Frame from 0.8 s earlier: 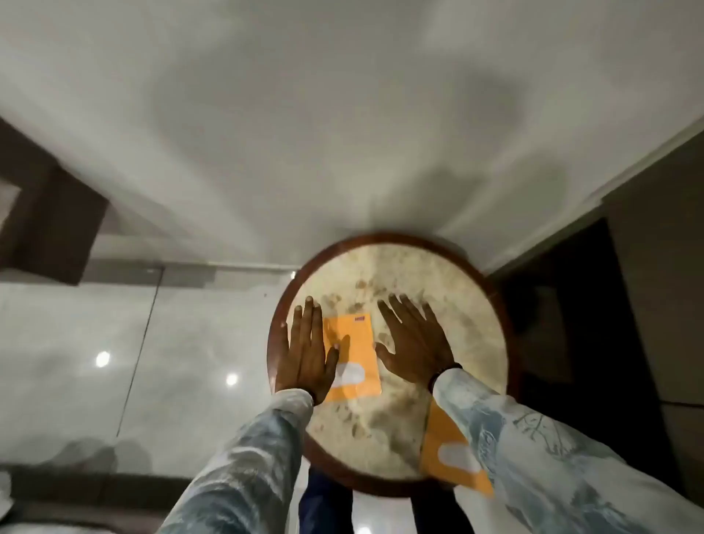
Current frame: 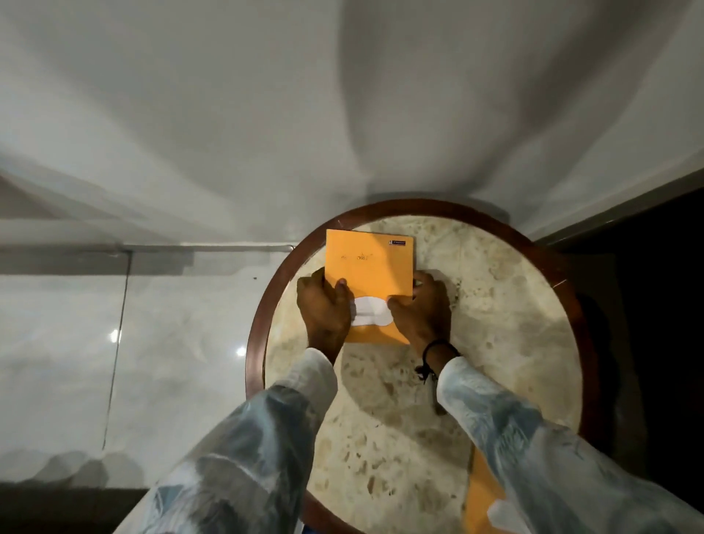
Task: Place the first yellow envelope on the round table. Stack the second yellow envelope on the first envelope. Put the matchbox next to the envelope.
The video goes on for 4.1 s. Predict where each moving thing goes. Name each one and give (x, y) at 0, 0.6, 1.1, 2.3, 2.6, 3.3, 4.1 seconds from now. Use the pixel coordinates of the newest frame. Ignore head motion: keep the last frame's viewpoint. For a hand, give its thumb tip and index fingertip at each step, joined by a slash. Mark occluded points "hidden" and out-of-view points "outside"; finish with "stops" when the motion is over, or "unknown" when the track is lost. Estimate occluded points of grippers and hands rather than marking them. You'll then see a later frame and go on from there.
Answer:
yellow envelope with white label: (370, 286) (379, 273) (379, 273) (386, 219) (389, 249) hidden hidden
yellow envelope with white label: (486, 498) (486, 498) (521, 488) (383, 280) (385, 266) (372, 278) (372, 276)
small red and black matchbox: (438, 401) (438, 401) (438, 401) (438, 401) (438, 401) (438, 401) (456, 295)
left hand: (339, 279)/(337, 285) (408, 363)/(412, 360) (501, 472)/(484, 459) (348, 275)/(347, 242) (343, 272)/(337, 259) (346, 278)/(335, 290) (393, 282)/(368, 250)
right hand: (392, 299)/(409, 280) (492, 380)/(501, 373) (554, 501)/(579, 502) (406, 265)/(412, 257) (406, 269)/(426, 251) (390, 269)/(413, 287) (443, 299)/(466, 284)

